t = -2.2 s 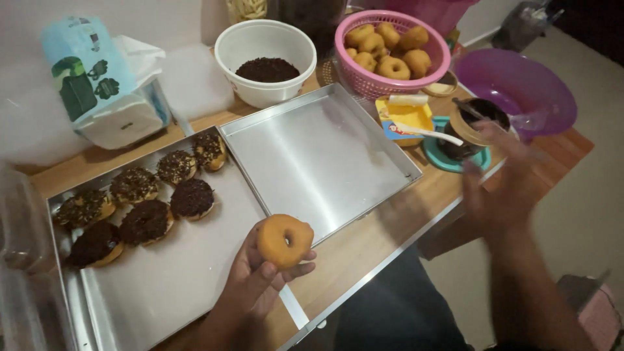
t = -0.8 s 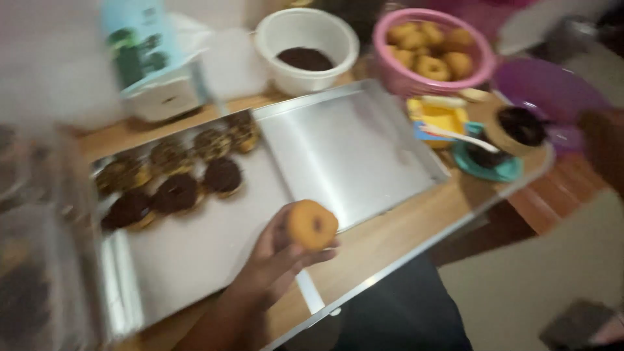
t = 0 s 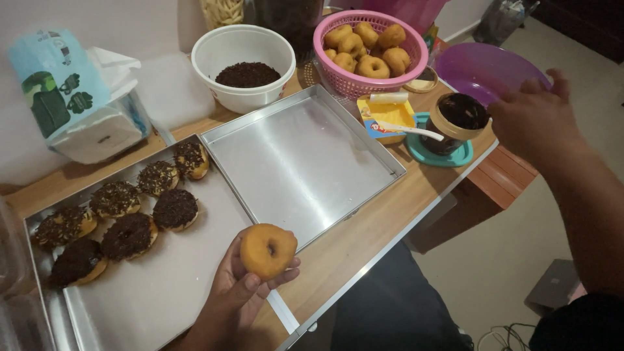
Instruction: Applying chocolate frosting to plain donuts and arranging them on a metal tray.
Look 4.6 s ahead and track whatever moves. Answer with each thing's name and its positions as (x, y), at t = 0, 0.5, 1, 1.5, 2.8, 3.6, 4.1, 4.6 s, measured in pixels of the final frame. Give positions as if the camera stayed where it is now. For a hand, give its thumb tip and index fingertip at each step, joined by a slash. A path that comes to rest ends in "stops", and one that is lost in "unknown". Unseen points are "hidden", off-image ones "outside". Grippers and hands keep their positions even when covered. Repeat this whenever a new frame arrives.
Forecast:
small ring donut: (268, 251) (275, 256) (314, 253) (337, 219) (208, 239) (207, 230) (191, 228) (178, 238)
metal spreading knife: (479, 115) (500, 114) (550, 104) (455, 158) (184, 220) (184, 204) (179, 211) (182, 224)
left hand: (255, 278)/(265, 233) (265, 282)/(271, 227) (315, 277)/(307, 228) (347, 246)/(326, 202) (209, 278)/(194, 219) (216, 265)/(191, 213) (195, 257)/(179, 219) (157, 282)/(180, 221)
right hand: (505, 122)/(496, 120) (515, 117)/(506, 117) (519, 127)/(510, 135) (449, 156)/(438, 160) (255, 159)/(255, 171) (262, 154)/(258, 162) (246, 168)/(240, 177) (255, 171)/(250, 181)

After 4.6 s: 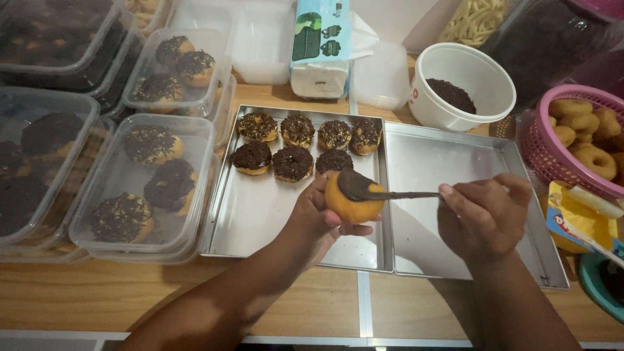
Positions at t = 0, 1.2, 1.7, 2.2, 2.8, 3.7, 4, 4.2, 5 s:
small ring donut: (354, 197) (372, 203) (374, 206) (375, 207) (375, 215) (367, 208) (366, 207) (364, 202) (352, 177)
metal spreading knife: (406, 195) (415, 203) (421, 177) (412, 188) (411, 204) (425, 203) (424, 197) (422, 198) (412, 180)
left hand: (330, 221)/(353, 184) (349, 217)/(376, 186) (360, 226)/(371, 183) (352, 220)/(375, 183) (340, 208)/(387, 206) (338, 209)/(376, 198) (338, 207)/(373, 196) (341, 203)/(370, 189) (334, 189)/(350, 167)
right hand: (452, 188)/(446, 194) (458, 188)/(454, 194) (467, 175)/(461, 183) (455, 177)/(450, 186) (454, 178)/(449, 193) (474, 187)/(468, 189) (472, 184)/(463, 186) (473, 189)/(460, 187) (468, 173)/(452, 180)

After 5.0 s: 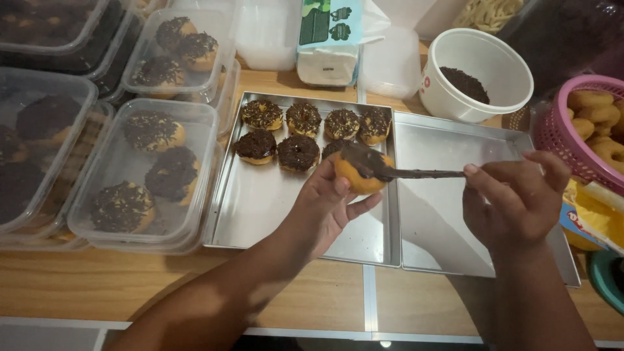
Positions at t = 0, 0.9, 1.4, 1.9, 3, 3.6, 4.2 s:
small ring donut: (363, 169) (368, 174) (369, 176) (365, 178) (375, 188) (376, 198) (393, 230)
metal spreading knife: (425, 174) (439, 181) (437, 195) (444, 178) (455, 171) (441, 195) (442, 187)
left hand: (343, 181)/(359, 158) (342, 185)/(369, 166) (347, 194)/(367, 162) (344, 197)/(364, 164) (349, 204)/(378, 160) (345, 209)/(385, 176) (364, 233)/(408, 211)
right hand: (485, 167)/(469, 174) (508, 173)/(488, 180) (511, 188)/(487, 189) (515, 176)/(494, 182) (518, 169)/(502, 180) (512, 184)/(489, 187) (509, 178)/(493, 180)

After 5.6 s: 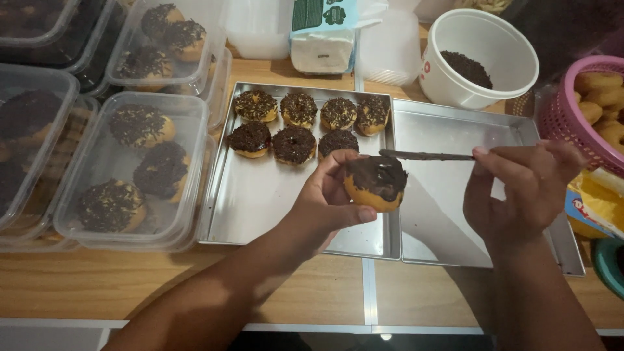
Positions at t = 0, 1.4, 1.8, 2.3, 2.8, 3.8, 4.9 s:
small ring donut: (376, 182) (359, 164) (357, 167) (375, 185) (376, 183) (374, 178) (364, 172)
metal spreading knife: (433, 157) (422, 168) (414, 170) (411, 175) (414, 173) (418, 170) (431, 167)
left hand: (369, 215)/(358, 163) (368, 196)/(336, 153) (360, 193)/(336, 151) (375, 209)/(358, 165) (372, 204)/(363, 162) (360, 195)/(360, 158) (331, 161)/(376, 160)
right hand: (491, 154)/(480, 161) (488, 165)/(468, 169) (479, 161)/(461, 169) (459, 166)/(450, 169) (469, 159)/(460, 172) (471, 159)/(461, 167) (489, 159)/(470, 162)

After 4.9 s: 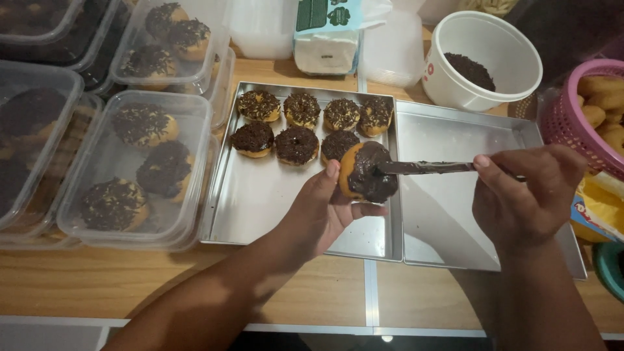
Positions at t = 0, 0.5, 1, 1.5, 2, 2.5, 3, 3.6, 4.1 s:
small ring donut: (369, 173) (367, 171) (358, 163) (369, 177) (377, 191) (386, 207) (384, 197) (386, 194) (383, 189)
metal spreading knife: (436, 168) (433, 173) (430, 180) (422, 185) (426, 180) (420, 196) (442, 189) (431, 192) (433, 185)
left hand: (336, 161)/(380, 161) (345, 168)/(370, 158) (336, 158)/(362, 152) (343, 158)/(380, 158) (347, 162)/(389, 178) (363, 171)/(402, 198) (359, 169)/(397, 183) (363, 189)/(382, 181) (364, 188)/(381, 173)
right hand: (494, 161)/(475, 164) (504, 155)/(473, 166) (502, 159)/(473, 171) (483, 164)/(461, 173) (486, 157)/(469, 168) (469, 163)/(455, 177) (502, 156)/(488, 168) (493, 162)/(479, 176) (492, 158)/(479, 172)

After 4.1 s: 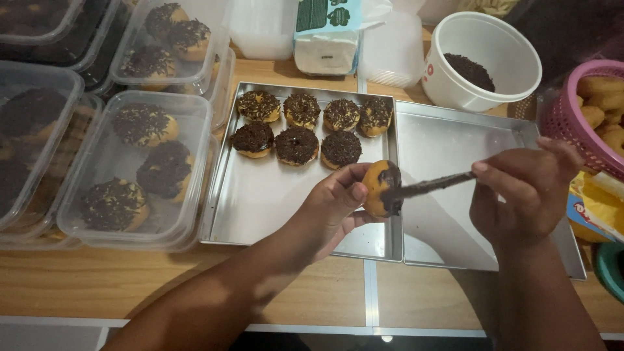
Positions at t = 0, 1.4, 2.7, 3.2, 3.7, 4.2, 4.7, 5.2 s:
small ring donut: (382, 189) (365, 176) (369, 182) (374, 184) (375, 182) (370, 174) (370, 183) (365, 182)
metal spreading knife: (432, 185) (424, 184) (444, 164) (422, 180) (423, 182) (422, 188) (428, 170) (434, 172)
left hand: (363, 189)/(380, 173) (349, 191)/(359, 155) (350, 200)/(361, 161) (359, 196)/(367, 161) (351, 181)/(377, 169) (340, 168)/(378, 166) (342, 162)/(384, 160) (340, 157)/(385, 168)
right hand: (490, 158)/(478, 173) (453, 186)/(457, 181) (489, 163)/(491, 171) (470, 164)/(462, 171) (477, 169)/(461, 174) (482, 175)/(461, 177) (478, 164)/(467, 165) (488, 159)/(471, 164)

